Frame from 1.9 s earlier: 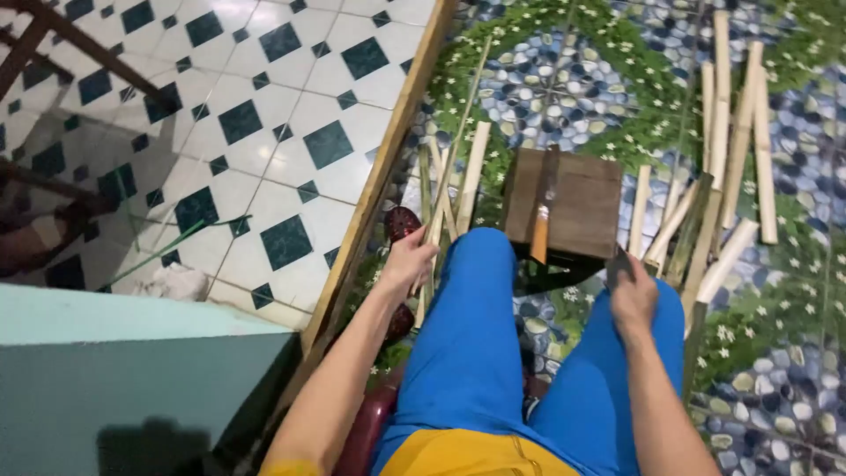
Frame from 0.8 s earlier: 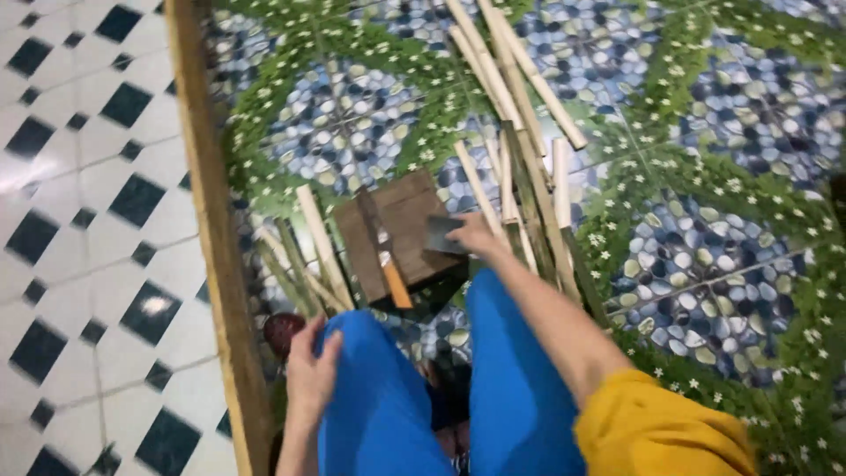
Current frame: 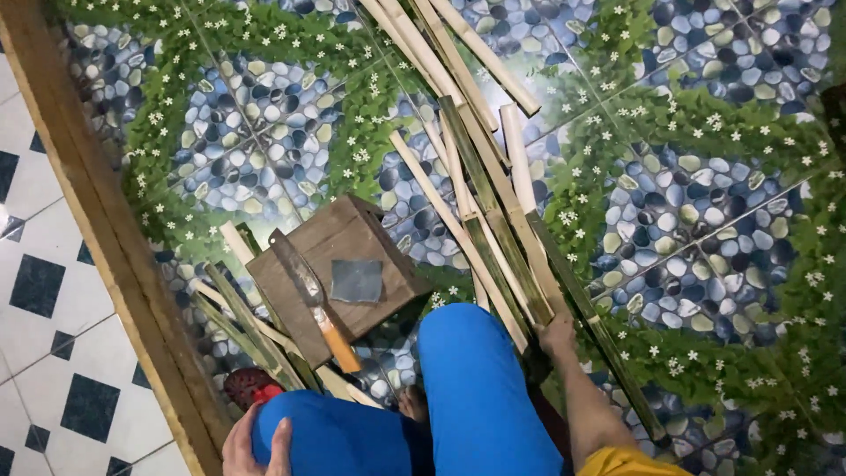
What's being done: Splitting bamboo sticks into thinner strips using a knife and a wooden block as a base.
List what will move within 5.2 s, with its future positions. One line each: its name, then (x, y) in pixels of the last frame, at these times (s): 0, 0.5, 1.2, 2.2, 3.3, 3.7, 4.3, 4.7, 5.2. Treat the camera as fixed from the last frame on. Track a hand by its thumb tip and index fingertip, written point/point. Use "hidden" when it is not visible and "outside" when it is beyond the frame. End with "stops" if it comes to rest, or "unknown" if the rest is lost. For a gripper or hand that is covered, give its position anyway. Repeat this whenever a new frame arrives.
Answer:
knife with orange handle: (315, 300) (315, 300) (315, 300) (337, 297) outside outside outside outside outside
wide green-backed bamboo strip: (494, 218) (489, 230) (399, 346) (216, 430) outside outside outside outside outside
left hand: (288, 408)/(257, 403) (283, 405)/(255, 403) (352, 404)/(358, 379) outside/(276, 437) outside outside outside outside outside/(321, 474)
right hand: (535, 324)/(556, 320) (523, 327)/(529, 323) (467, 450)/(483, 475) (343, 321)/(350, 310) outside outside outside outside outside

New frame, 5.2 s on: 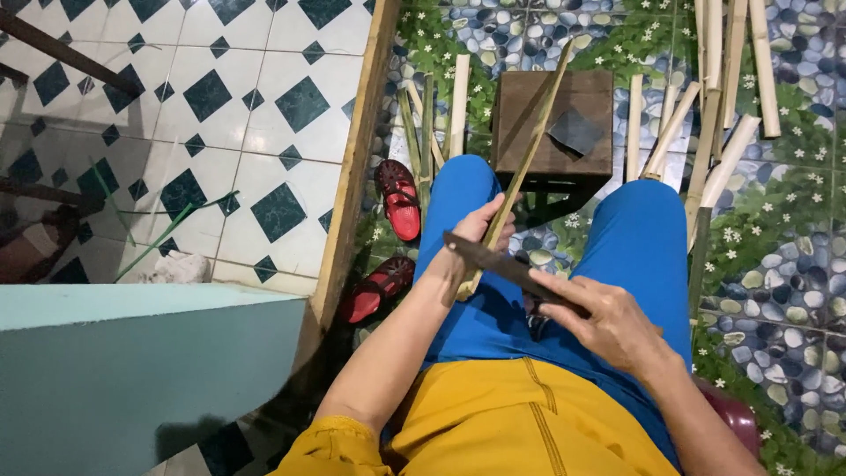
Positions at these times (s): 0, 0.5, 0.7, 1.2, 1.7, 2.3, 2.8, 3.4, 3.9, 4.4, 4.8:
knife with orange handle: (542, 287) (552, 265) (547, 276) (567, 257) (557, 263) (562, 262) (557, 272) (574, 217) (571, 219) (574, 210) (564, 218)
wide green-backed bamboo strip: (521, 172) (521, 171) (519, 170) (519, 172) (519, 170) (519, 172) (519, 173) (514, 189) stops
left hand: (504, 193)/(526, 198) (501, 194)/(522, 197) (501, 191)/(520, 193) (502, 202)/(511, 201) (498, 195)/(517, 196) (497, 196)/(518, 203) (496, 195)/(515, 194) (497, 206)/(496, 231) (495, 218)/(507, 222) stops
right hand: (548, 310)/(533, 273) (555, 293)/(545, 258) (548, 297)/(536, 263) (568, 281)/(563, 248) (560, 289)/(550, 258) (564, 282)/(555, 255) (556, 289)/(546, 263) (572, 229)/(565, 206) (560, 236)/(558, 206) (564, 223)/(559, 195) (558, 232)/(549, 207)

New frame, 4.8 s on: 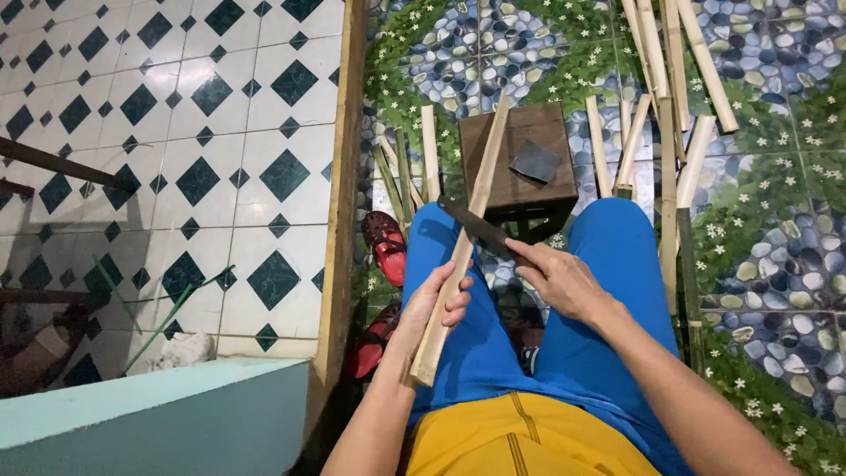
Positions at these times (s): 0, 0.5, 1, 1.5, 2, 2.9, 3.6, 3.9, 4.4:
knife with orange handle: (516, 254) (532, 238) (524, 249) (522, 248) (529, 244) (532, 275) (524, 291) (517, 307) (511, 330)
left hand: (457, 263)/(472, 262) (456, 264)/(471, 263) (468, 273)/(469, 267) (469, 274)/(471, 269) (461, 268)/(473, 268) (450, 273)/(461, 271) (453, 271)/(469, 273) (450, 266)/(466, 278) (451, 258)/(474, 269)
right hand: (520, 265)/(509, 242) (532, 247)/(524, 226) (528, 261)/(516, 237) (529, 266)/(520, 239) (534, 258)/(527, 231) (530, 288)/(519, 262) (522, 311)/(509, 281) (514, 327)/(498, 299) (505, 345)/(487, 317)

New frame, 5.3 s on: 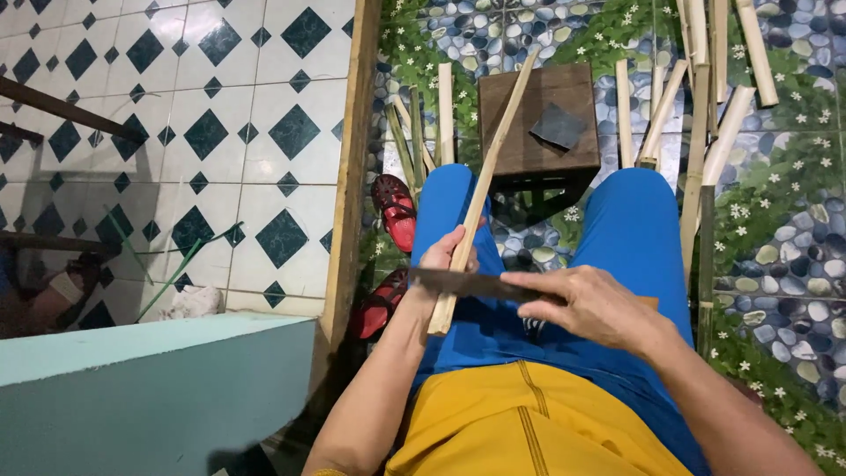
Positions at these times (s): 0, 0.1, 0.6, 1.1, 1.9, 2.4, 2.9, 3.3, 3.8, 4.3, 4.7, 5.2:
knife with orange handle: (526, 291) (535, 274) (537, 269) (531, 268) (537, 256) (543, 238) (558, 238) (550, 226) (547, 231) (543, 248) (555, 226) (562, 213)
wide green-backed bamboo strip: (481, 192) (483, 191) (482, 193) (481, 190) (486, 192) (483, 195) (472, 210) (463, 220) (468, 222) (475, 228) stops
left hand: (467, 223)/(486, 226) (459, 224)/(487, 231) (460, 228)/(482, 248) (463, 227)/(486, 224) (472, 236)/(479, 232) (475, 232)/(480, 222) (460, 245)/(478, 230) (448, 252)/(468, 237) (451, 254)/(462, 238) (460, 263)/(462, 241) (466, 268)/(461, 243) (461, 261)/(467, 244)
right hand: (519, 314)/(502, 278) (526, 293)/(514, 260) (529, 284)/(520, 253) (531, 286)/(519, 256) (532, 273)/(523, 244) (538, 262)/(533, 232) (550, 250)/(542, 221) (551, 244)/(542, 216) (545, 246)/(535, 217) (541, 267)/(535, 238) (550, 241)/(547, 214) (565, 227)/(562, 202)

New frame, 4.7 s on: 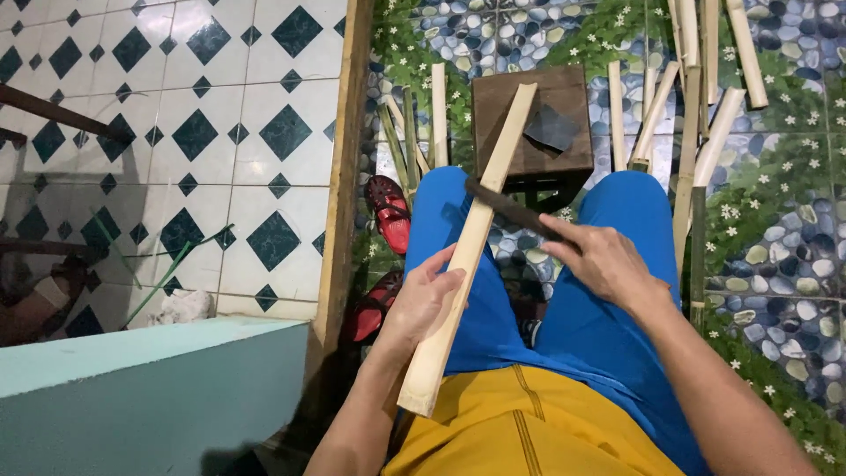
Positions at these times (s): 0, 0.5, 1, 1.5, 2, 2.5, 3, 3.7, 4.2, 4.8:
knife with orange handle: (550, 231) (557, 218) (536, 234) (522, 227) (530, 184) (534, 173) (524, 180) (549, 144) (549, 114) (545, 109)
wide green-backed bamboo strip: (475, 235) (471, 232) (452, 227) (453, 227) (450, 226) (447, 229) (444, 224) (451, 231) (445, 196) (467, 159)
left hand: (462, 274)/(457, 248) (456, 267)/(462, 249) (439, 258)/(460, 245) (446, 251)/(462, 246) (443, 252)/(458, 247) (446, 261)/(448, 250) (441, 266)/(438, 249) (452, 284)/(435, 251) (426, 255)/(439, 244) (422, 221)/(439, 229)
right hand: (546, 246)/(542, 219) (560, 232)/(557, 207) (533, 253)/(526, 223) (524, 240)/(515, 215) (531, 207)/(525, 180) (534, 194)/(529, 170) (524, 197)/(518, 176) (548, 152)/(548, 135) (543, 122)/(544, 112) (543, 117)/(541, 102)

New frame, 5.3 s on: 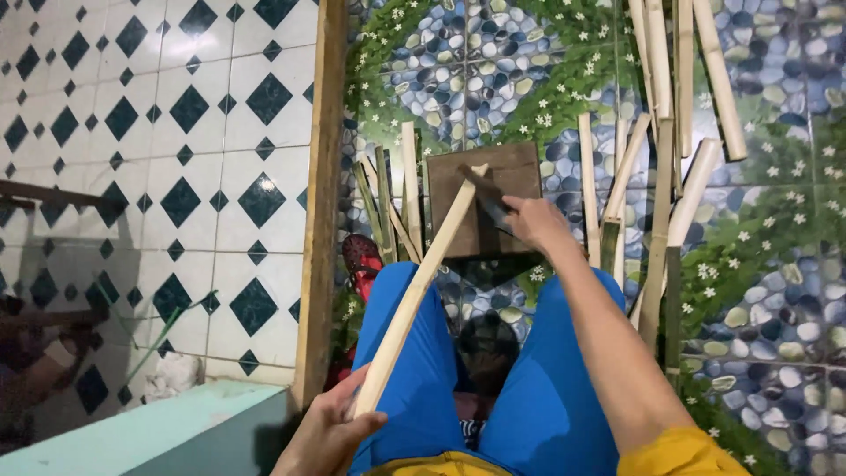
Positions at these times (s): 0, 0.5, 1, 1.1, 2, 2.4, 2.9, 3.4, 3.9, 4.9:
knife with orange handle: (510, 205) (492, 251) (462, 281) (448, 299) (485, 214) (470, 225) (469, 262) (485, 219) (474, 246) (484, 237)
wide green-backed bamboo strip: (408, 307) (369, 344) (346, 367) (344, 366) (350, 358) (346, 360) (351, 369) (354, 370) (361, 348) (354, 363)
left hand: (388, 409)/(374, 366) (356, 399)/(370, 375) (330, 388)/(359, 383) (328, 386)/(356, 383) (329, 387)/(362, 381) (328, 393)/(346, 371) (329, 398)/(348, 369) (337, 402)/(352, 373) (328, 393)/(356, 382) (324, 392)/(360, 397)
right hand: (510, 215)/(505, 199) (487, 268)/(483, 244) (463, 300)/(458, 271) (451, 318)/(439, 287) (481, 225)/(483, 206) (469, 240)/(464, 218) (468, 283)/(467, 253) (481, 233)/(484, 211) (468, 262)/(471, 237) (477, 248)/(480, 227)

